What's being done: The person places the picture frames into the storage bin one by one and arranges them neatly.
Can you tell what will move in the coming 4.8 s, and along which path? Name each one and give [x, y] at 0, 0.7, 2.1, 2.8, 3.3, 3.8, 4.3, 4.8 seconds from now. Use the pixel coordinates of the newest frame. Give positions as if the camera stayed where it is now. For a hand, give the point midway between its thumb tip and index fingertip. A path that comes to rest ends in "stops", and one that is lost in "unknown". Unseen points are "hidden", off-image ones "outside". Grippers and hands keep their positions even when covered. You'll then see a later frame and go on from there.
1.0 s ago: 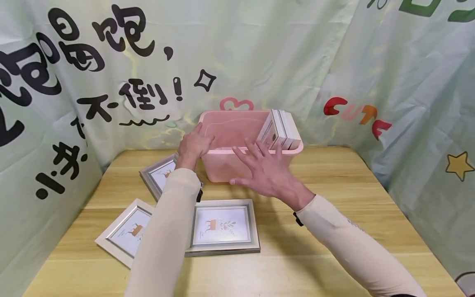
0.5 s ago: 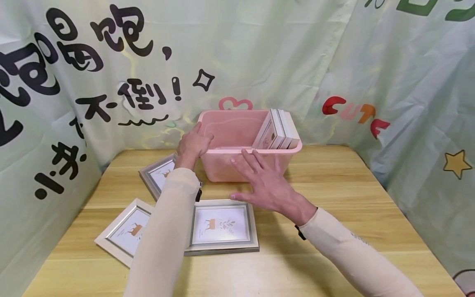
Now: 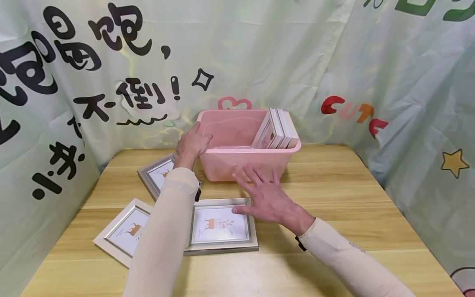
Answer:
champagne picture frame with blue-gray sides: [220, 225] [220, 225] [218, 224] [225, 221] [231, 221] [236, 221] [241, 220] [248, 219]
right hand: [236, 192] [237, 212] [239, 213] [247, 209] [254, 206] [259, 203] [265, 198] [270, 196]

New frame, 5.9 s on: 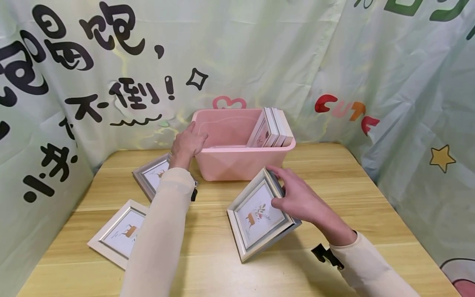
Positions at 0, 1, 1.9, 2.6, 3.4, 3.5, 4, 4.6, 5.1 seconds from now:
champagne picture frame with blue-gray sides: [261, 214] [275, 210] [291, 161] [288, 130] [278, 104] [278, 103] [276, 101] [270, 108] [266, 114]
right hand: [275, 184] [277, 175] [297, 125] [297, 89] [291, 67] [291, 67] [291, 65] [284, 74] [278, 82]

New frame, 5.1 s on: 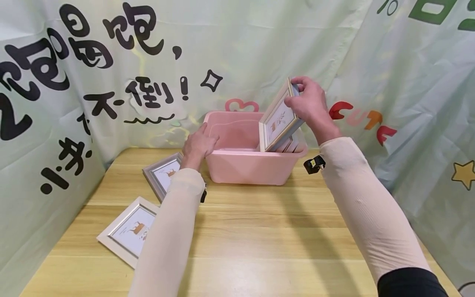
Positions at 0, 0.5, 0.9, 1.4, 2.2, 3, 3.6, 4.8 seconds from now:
champagne picture frame with blue-gray sides: [281, 118] [276, 122] [272, 126] [270, 129] [267, 134] [263, 137] stops
right hand: [294, 87] [290, 94] [286, 100] [284, 104] [281, 109] [278, 117] [277, 125] [276, 120]

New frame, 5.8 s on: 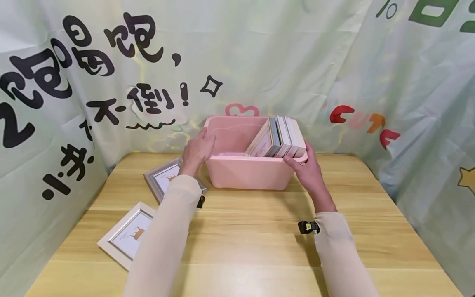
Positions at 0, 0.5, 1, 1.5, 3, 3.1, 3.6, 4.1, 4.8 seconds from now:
cream white picture frame: [138, 236] [138, 236] [138, 236] [138, 236] [143, 239] [144, 238] [149, 239] [155, 242] [158, 241]
left hand: [213, 128] [210, 130] [197, 149] [197, 197] [179, 245] [179, 245] [188, 238] [192, 231] [193, 227]

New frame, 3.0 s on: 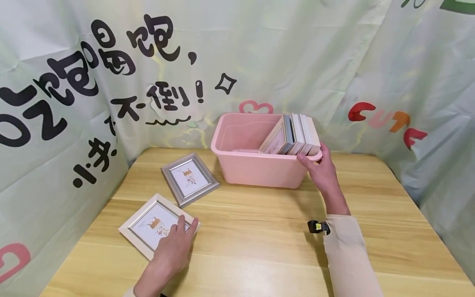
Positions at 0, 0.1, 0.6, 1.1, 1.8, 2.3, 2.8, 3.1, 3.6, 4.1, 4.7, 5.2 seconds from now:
cream white picture frame: [159, 229] [160, 228] [165, 229] [170, 232] [173, 231] [178, 228] [179, 226] [179, 224] [178, 222] [171, 220] [167, 220] [173, 206]
left hand: [191, 236] [192, 237] [200, 230] [203, 223] [205, 220] [205, 212] [205, 209] [202, 205] [196, 201] [182, 195] [174, 194] [180, 178]

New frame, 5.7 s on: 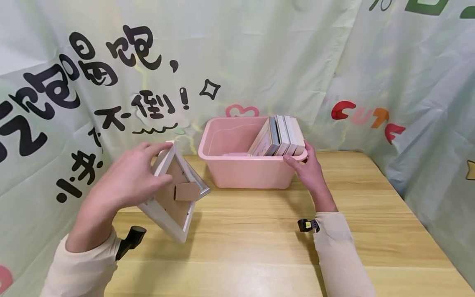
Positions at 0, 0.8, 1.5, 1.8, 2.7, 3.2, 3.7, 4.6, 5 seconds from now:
cream white picture frame: [170, 193] [184, 150] [199, 126] [208, 121] [223, 114] [230, 119] [235, 128] [240, 135] [243, 138]
left hand: [174, 158] [185, 109] [198, 86] [207, 83] [219, 77] [229, 83] [237, 96] [246, 110] [249, 116]

